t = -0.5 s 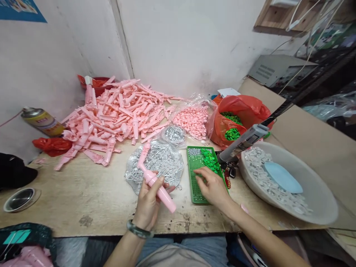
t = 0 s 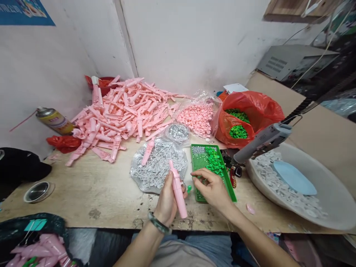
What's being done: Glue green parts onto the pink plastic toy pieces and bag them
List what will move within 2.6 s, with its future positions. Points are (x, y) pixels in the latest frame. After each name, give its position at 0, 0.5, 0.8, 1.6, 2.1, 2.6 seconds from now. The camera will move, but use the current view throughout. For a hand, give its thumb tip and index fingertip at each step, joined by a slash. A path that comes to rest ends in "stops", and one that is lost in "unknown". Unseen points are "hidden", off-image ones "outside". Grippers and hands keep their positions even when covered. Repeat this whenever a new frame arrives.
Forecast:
long pink plastic toy piece: (178, 191) (178, 189) (174, 184) (181, 206) (190, 199) (190, 199)
small green plastic part: (189, 189) (185, 184) (182, 188) (188, 207) (198, 195) hidden
grey corded electric screwdriver: (261, 144) (261, 144) (261, 144) (261, 144) (239, 155) (233, 161)
left hand: (173, 170)/(178, 175) (173, 172)/(178, 172) (176, 176)/(175, 174) (185, 184)/(191, 187) (189, 180)/(193, 183) (187, 177)/(193, 183)
right hand: (196, 177)/(191, 176) (186, 185)/(182, 179) (183, 189)/(179, 187) (212, 178)/(219, 167) (217, 158)/(218, 161) (211, 160)/(215, 164)

